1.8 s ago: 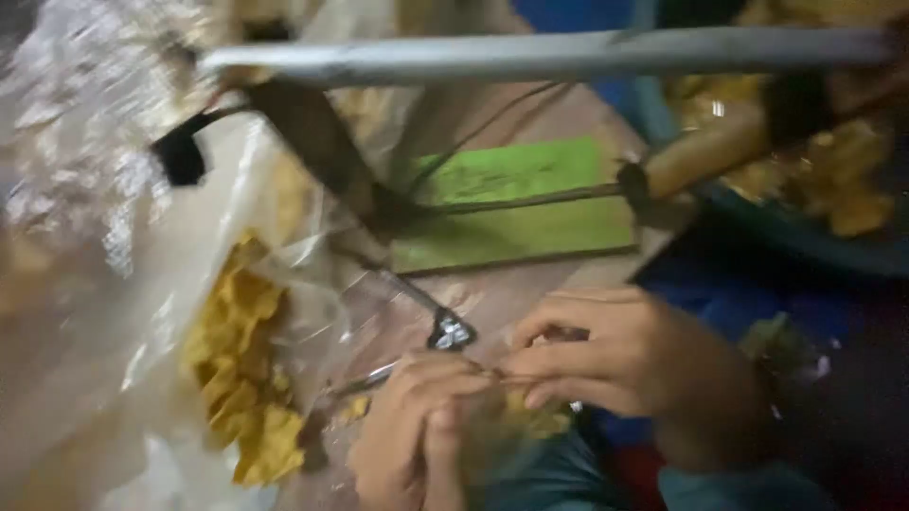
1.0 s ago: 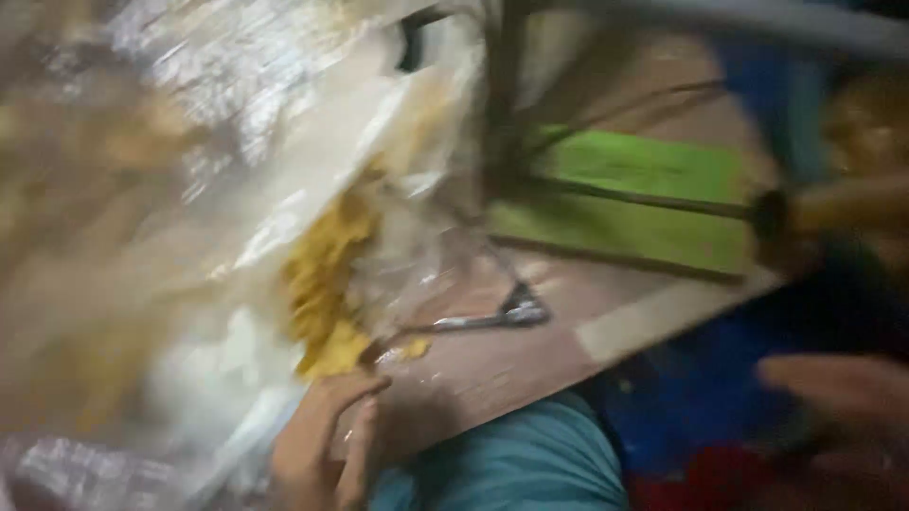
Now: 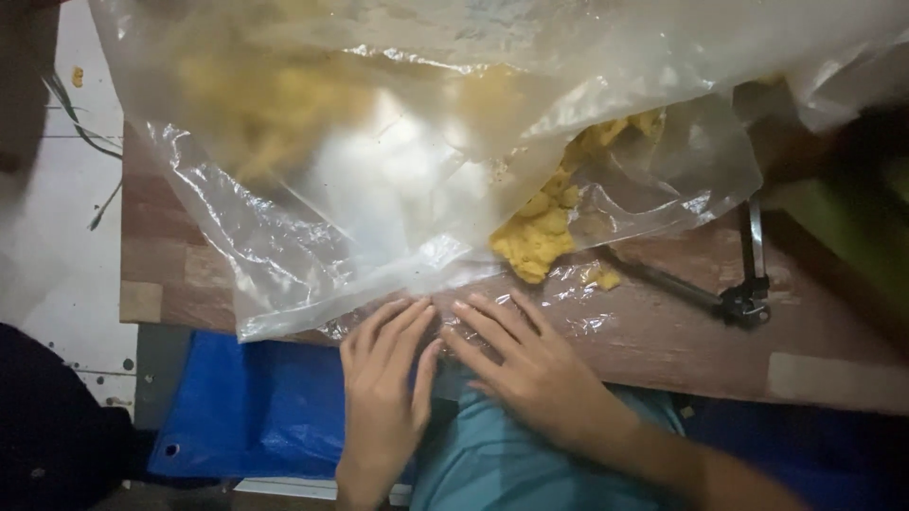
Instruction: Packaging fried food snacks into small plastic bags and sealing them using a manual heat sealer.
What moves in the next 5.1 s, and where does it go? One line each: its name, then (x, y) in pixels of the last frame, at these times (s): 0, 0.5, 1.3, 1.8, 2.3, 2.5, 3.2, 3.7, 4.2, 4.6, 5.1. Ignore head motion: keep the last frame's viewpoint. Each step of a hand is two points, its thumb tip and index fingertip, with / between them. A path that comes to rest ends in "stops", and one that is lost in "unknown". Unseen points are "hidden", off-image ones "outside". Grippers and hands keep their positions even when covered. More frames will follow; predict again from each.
small clear plastic bag: (490, 326) (475, 345) (476, 335) (505, 353) (528, 366) (512, 357) (505, 370) (513, 370) (526, 382) (531, 391) (529, 391)
left hand: (436, 344)/(438, 312) (467, 389)/(447, 330) (447, 357)/(413, 309) (475, 377)/(475, 376) (484, 392)/(467, 385) (589, 489)/(531, 417) (575, 395)/(550, 320) (560, 406)/(573, 316) (563, 432)/(598, 350) (575, 457)/(622, 375) (578, 456)/(624, 355)
right hand: (469, 373)/(448, 333) (475, 378)/(459, 332) (514, 408)/(477, 373) (604, 364)/(585, 354) (621, 346)/(623, 348) (581, 355)/(583, 348) (570, 369)/(572, 351) (610, 436)/(569, 418) (625, 463)/(570, 457) (613, 465)/(566, 451) (591, 440)/(562, 428)

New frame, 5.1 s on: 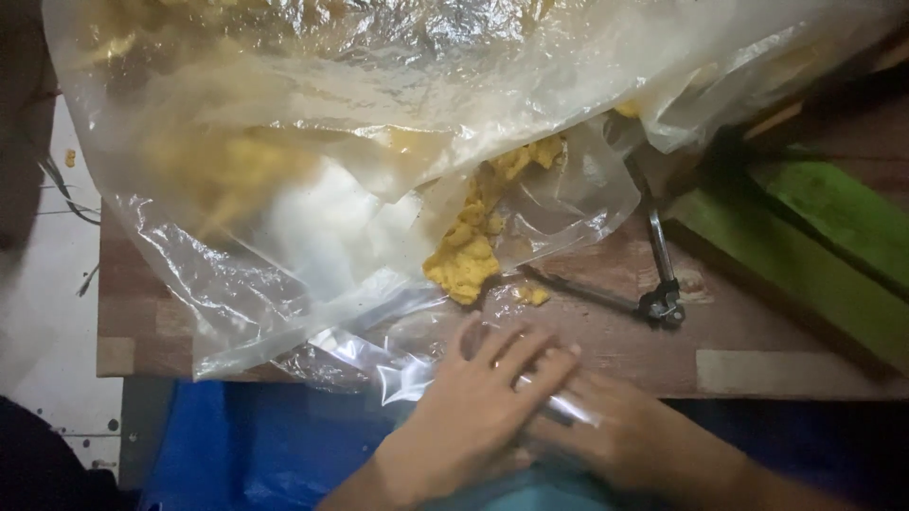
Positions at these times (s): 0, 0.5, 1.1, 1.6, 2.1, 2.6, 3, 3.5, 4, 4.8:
small clear plastic bag: (490, 390) (491, 391) (498, 380) (479, 376) (489, 365) (526, 399) (518, 398) (515, 386) (499, 418) (517, 394)
left hand: (537, 458)/(580, 359) (553, 425)/(576, 378) (565, 383)/(581, 383) (518, 371)/(499, 324) (516, 353)/(507, 317) (462, 386)/(489, 373) (471, 376)/(461, 390) (468, 355)/(466, 371) (490, 375)/(476, 383) (509, 366)/(503, 370)
right hand: (548, 441)/(522, 429) (536, 444)/(528, 438) (556, 432)/(524, 432) (676, 395)/(659, 354) (552, 390)/(532, 365) (619, 398)/(607, 401) (611, 411)/(580, 415) (580, 399)/(603, 378) outside/(535, 473) (534, 487)/(484, 449)

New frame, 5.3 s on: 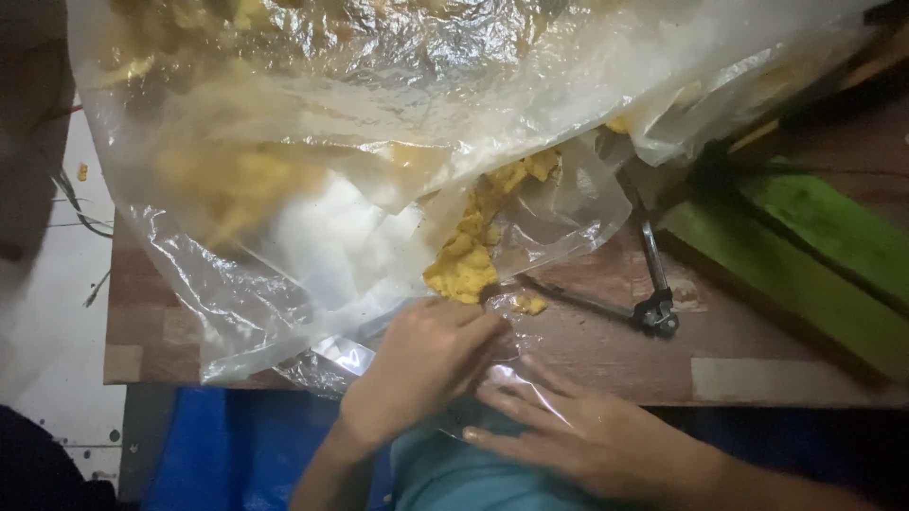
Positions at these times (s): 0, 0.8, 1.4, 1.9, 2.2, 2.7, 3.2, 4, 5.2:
small clear plastic bag: (500, 386) (484, 362) (490, 384) (486, 387) (492, 379) (487, 378) (489, 377) (465, 352) (452, 333)
metal tongs: (623, 281) (623, 281) (623, 281) (623, 281) (623, 281) (623, 281) (623, 281) (659, 314) (615, 213)
left hand: (513, 344)/(500, 332) (553, 380)/(573, 361) (535, 387)/(525, 348) (518, 376)/(503, 336) (524, 380)/(508, 332) (518, 368)/(502, 326) (514, 367)/(500, 324) (494, 358)/(475, 308) (486, 320)/(429, 269)
right hand: (536, 443)/(470, 437) (537, 420)/(517, 415) (584, 486)/(526, 437) (700, 427)/(681, 418) (649, 469)/(672, 429) (689, 505)/(701, 379) (686, 504)/(698, 385) (659, 357)/(695, 356) (611, 238)/(636, 230)

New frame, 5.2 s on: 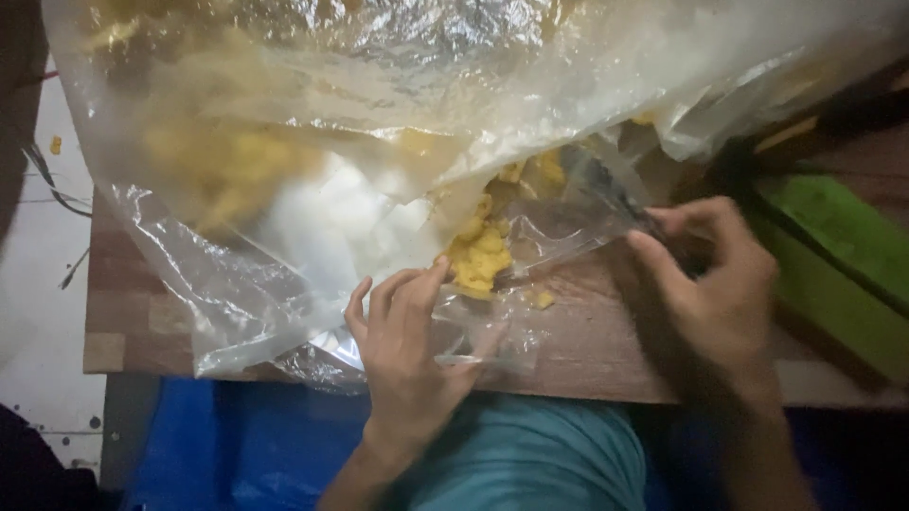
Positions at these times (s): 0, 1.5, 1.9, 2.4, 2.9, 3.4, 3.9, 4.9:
small clear plastic bag: (469, 334) (473, 331) (479, 345) (507, 366) (516, 351) (503, 302) (497, 303) (500, 312)
metal tongs: (636, 213) (632, 358) (610, 363) (579, 375) (601, 363) (612, 210) (623, 228) (625, 197)
round yellow fried chip: (545, 170) (546, 330) (530, 350) (516, 338) (502, 326) (486, 313) (479, 316) (480, 326)
left hand: (503, 320)/(447, 267) (511, 336)/(469, 272) (506, 337)/(475, 291) (527, 346)/(543, 312) (528, 371)/(528, 298) (496, 335)/(480, 290) (498, 342)/(480, 295) (488, 351)/(470, 301)
right hand: (632, 239)/(659, 232) (659, 387)/(686, 375) (645, 388)/(670, 370) (597, 400)/(641, 394) (637, 403)/(673, 404) (595, 245)/(651, 168) (582, 291)/(661, 169) (610, 231)/(668, 236)

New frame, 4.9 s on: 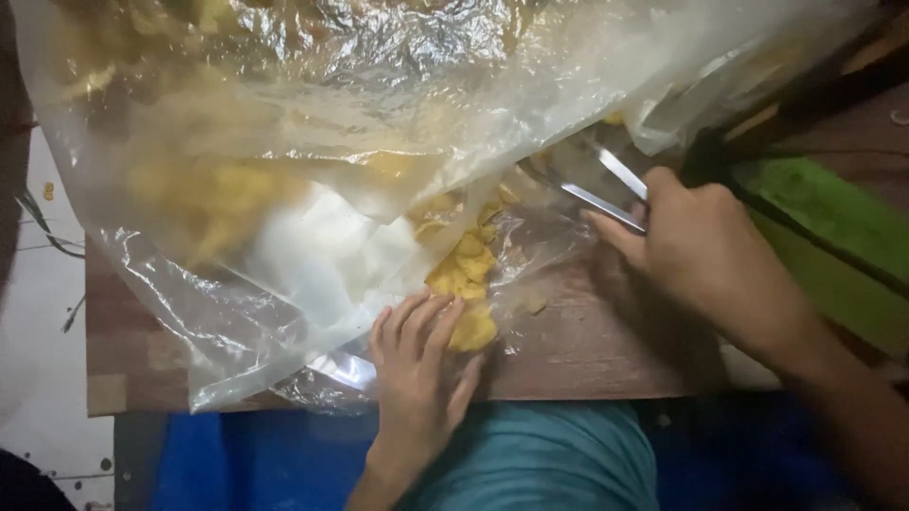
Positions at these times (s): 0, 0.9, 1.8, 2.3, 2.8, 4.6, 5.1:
small clear plastic bag: (490, 312) (487, 325) (505, 328) (502, 355) (504, 391) (500, 345) (513, 375)
metal tongs: (604, 189) (630, 245) (621, 333) (618, 363) (727, 410) hidden (577, 189)
round yellow fried chip: (470, 328) (448, 347) (456, 346) (442, 362) (439, 390) (478, 364) (492, 407)
curled yellow fried chip: hidden (587, 201) (540, 314) (529, 352) (594, 388) (511, 348) (520, 386)
left hand: (482, 353)/(459, 305) (472, 342)/(435, 294) (489, 365)/(449, 302) (464, 367)/(450, 320) (466, 422)/(481, 347) (498, 372)/(484, 300) (531, 435)/(502, 335)
right hand: (591, 223)/(649, 223) (642, 274)/(673, 304) (659, 355)/(667, 384) (660, 389)/(686, 406) (740, 439)/(745, 424) unknown

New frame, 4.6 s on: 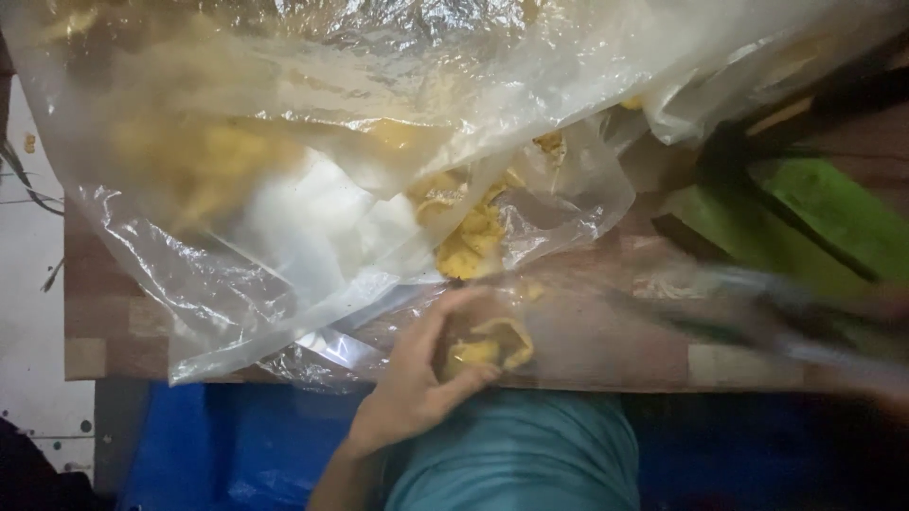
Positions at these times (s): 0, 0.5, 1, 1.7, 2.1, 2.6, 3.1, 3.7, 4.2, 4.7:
small clear plastic bag: (497, 338) (508, 368) (492, 359) (486, 354) (484, 348) (495, 359) (498, 358) (527, 400) (573, 419) (584, 414)
metal tongs: hidden (587, 180) (586, 171) (589, 157) (571, 173) (579, 189) (656, 218) (822, 387) (797, 413) (710, 397)
round yellow fried chip: (473, 356) (484, 400) (468, 389) (464, 384) (457, 381) (468, 388) (464, 385) (471, 406) (516, 414) hidden
curled yellow fried chip: (508, 342) (515, 380) (497, 367) (494, 362) (487, 356) (499, 368) (508, 367) (521, 405) (557, 421) hidden
large yellow fried chip: hidden hidden hidden hidden hidden hidden (569, 155) (669, 390) (621, 431) (569, 413)
left hand: (493, 366)/(483, 290) (523, 431)/(499, 327) (507, 408)/(492, 324) (496, 396)/(486, 315) (498, 390)/(475, 306) (499, 404)/(494, 323) (505, 394)/(507, 340) (507, 431)/(521, 352) (530, 445)/(562, 384) (572, 452)/(589, 374)

